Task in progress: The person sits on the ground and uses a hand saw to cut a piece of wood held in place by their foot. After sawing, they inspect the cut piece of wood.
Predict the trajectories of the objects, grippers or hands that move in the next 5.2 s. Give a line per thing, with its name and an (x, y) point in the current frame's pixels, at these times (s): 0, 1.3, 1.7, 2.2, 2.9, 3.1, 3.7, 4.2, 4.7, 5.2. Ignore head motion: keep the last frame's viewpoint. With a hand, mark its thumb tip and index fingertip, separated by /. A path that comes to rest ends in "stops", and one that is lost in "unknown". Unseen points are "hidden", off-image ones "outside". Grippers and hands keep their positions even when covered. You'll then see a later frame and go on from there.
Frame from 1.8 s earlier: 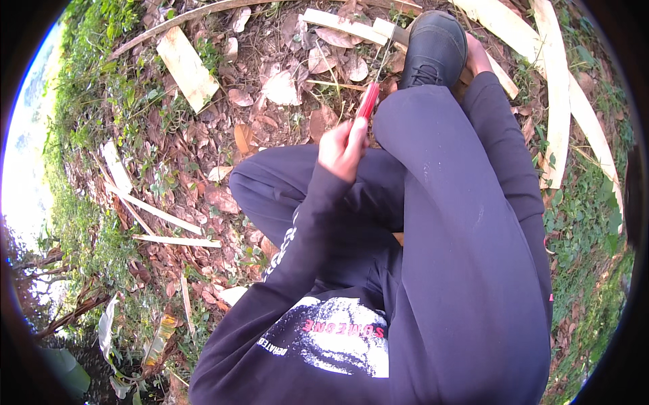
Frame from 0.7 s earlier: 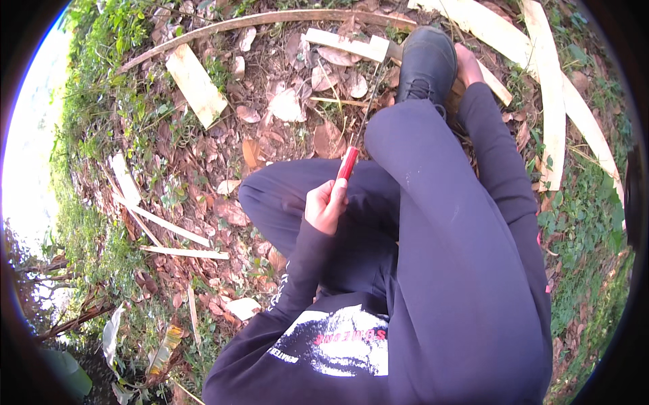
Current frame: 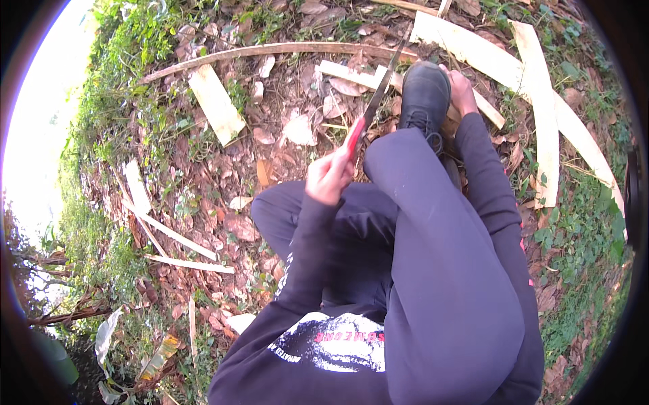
hand saw with blue blade and red handle: (375, 101) (374, 119) (382, 109) (381, 117) (386, 111) (375, 156) (388, 103) (387, 111) (379, 144) (379, 145)
left hand: (342, 154)/(350, 168) (358, 175)/(367, 181) (365, 165)/(369, 176) (364, 184)/(367, 196) (377, 163)/(383, 181) (363, 194)/(367, 214) (377, 155)/(379, 173) (380, 155)/(382, 175) (368, 188)/(369, 208) (364, 205)/(370, 213)
right hand: (439, 69)/(444, 78) (453, 98)/(456, 99) (456, 101)/(458, 100) (453, 101)/(455, 98) (449, 100)/(450, 97) (454, 102)/(455, 99) (447, 98)/(451, 96) (451, 98)/(456, 98) (456, 99)/(458, 97) (457, 97)/(459, 96)

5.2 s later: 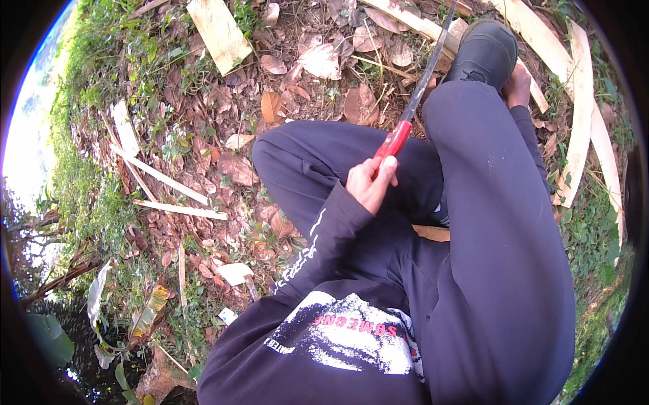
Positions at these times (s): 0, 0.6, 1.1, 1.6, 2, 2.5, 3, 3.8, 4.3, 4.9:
hand saw with blue blade and red handle: (419, 93) (432, 67) (436, 73) (414, 91) (421, 72) (425, 42) (446, 56) (357, 21) (297, 19) (295, 7)
short wooden strip with a brown face: (533, 89) (535, 88) (534, 90) (537, 93) (537, 93) (528, 81) (537, 92) (534, 89) (531, 82) (518, 32)
left hand: (392, 160)/(395, 170) (420, 123)/(411, 141) (408, 128)/(407, 141) (401, 141)/(397, 168) (407, 124)/(406, 131) (422, 81)/(415, 113) (417, 100)/(411, 133) (336, 100)/(343, 123) (329, 83)/(314, 84) (330, 72)/(320, 68)
right hand: (500, 65)/(502, 65) (499, 65)/(502, 64) (498, 67)/(502, 67) (502, 67)/(504, 66) (499, 68)/(500, 65) (499, 65)/(502, 65) (502, 66)/(505, 67) (506, 65)/(506, 65) (505, 94)/(515, 80) (540, 76)/(542, 65)

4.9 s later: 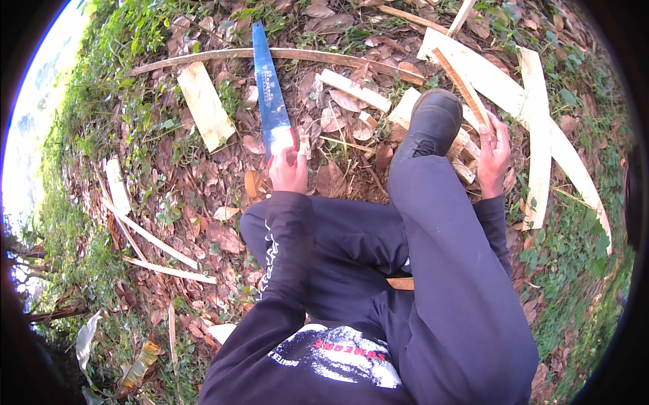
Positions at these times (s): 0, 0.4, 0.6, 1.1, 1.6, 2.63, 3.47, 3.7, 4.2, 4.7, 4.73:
short wooden strip with a brown face: (463, 89) (448, 89) (461, 94) (493, 73) (427, 76) (430, 93) (419, 90) (419, 89) (418, 92) (388, 95) (388, 96)
short pale wooden strip: (355, 90) (357, 90) (356, 92) (345, 72) (445, 81) (438, 95) (426, 92) (426, 91) (423, 93) (403, 96) (404, 97)
left hand: (303, 151)/(294, 147) (335, 83)/(317, 72) (334, 83)/(314, 74) (313, 66)/(305, 63) (385, 47)/(381, 33) (414, 52)/(406, 39) (399, 42)/(400, 39) (407, 43)/(400, 37) (420, 64)/(399, 30) (378, 62)/(356, 35) (376, 64)/(355, 38)
right hand: (486, 126)/(488, 113) (480, 132)/(462, 119) (474, 142)/(457, 123) (501, 110)/(507, 96) (455, 133)/(463, 109) (435, 153)/(438, 123) (430, 149)/(421, 126) (428, 149)/(418, 130) (431, 143)/(416, 130) (485, 141)/(488, 127) (485, 142)/(489, 127)

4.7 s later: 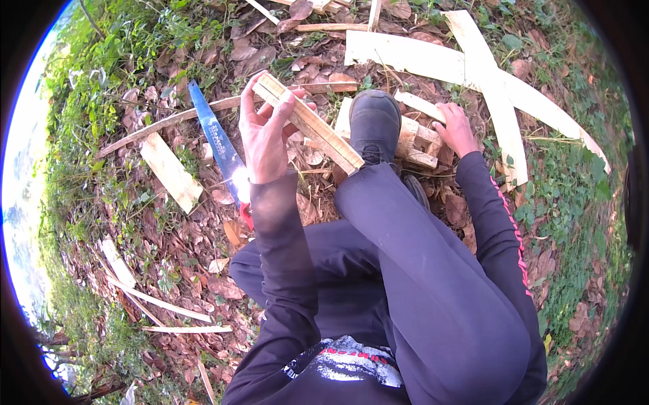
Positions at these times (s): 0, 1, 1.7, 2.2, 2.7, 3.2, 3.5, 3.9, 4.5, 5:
short wooden strip with a brown face: (311, 120) (262, 234) (232, 391) (233, 328) (325, 196) (351, 175) (350, 181) (353, 185) (344, 193) (349, 191)
short pale wooden strip: (305, 128) (262, 242) (240, 392) (237, 331) (321, 203) (346, 181) (345, 187) (348, 190) (338, 198) (344, 196)
short pale wooden strip: (423, 107) (422, 135) hidden hidden (354, 149) (352, 173) (354, 182) (358, 188) (348, 196) (354, 195)
left hand: (288, 97)/(266, 77) (233, 247)/(215, 239) outside/(201, 401) (213, 331)/(170, 330) (319, 173)/(284, 159) (338, 169)/(308, 147) (341, 174)/(310, 149) (343, 179)/(314, 153) (331, 180)/(320, 163) (335, 180)/(326, 164)
right hand: (439, 121)/(438, 105) (427, 157)/(425, 136) (455, 159)/(454, 142) (553, 111)/(545, 93) (370, 138)/(362, 144) (365, 160)/(359, 157) (363, 171)/(358, 163) (362, 182)/(358, 172) (352, 204)/(348, 183) (354, 209)/(349, 185)

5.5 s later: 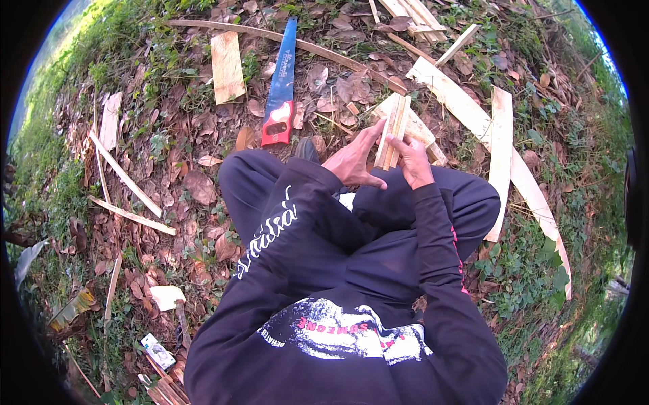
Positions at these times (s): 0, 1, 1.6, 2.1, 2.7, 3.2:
short wooden strip with a brown face: (392, 133) (390, 129) (380, 123) (389, 133) (394, 143) (396, 147)
short pale wooden strip: (386, 132) (383, 128) (373, 121) (383, 130) (388, 140) (391, 144)
short pale wooden strip: (400, 134) (397, 131) (387, 125) (395, 136) (400, 146) (402, 150)
left hand: (386, 184)/(381, 116) (393, 179)/(380, 115) (384, 167)/(384, 162) (387, 174)/(384, 171) (390, 185)/(383, 184) (389, 156)/(394, 167)
right hand: (391, 136)/(388, 132) (385, 140)/(384, 130) (373, 147)/(379, 134) (386, 141)/(381, 128) (391, 139)/(384, 126) (395, 135)/(390, 127)

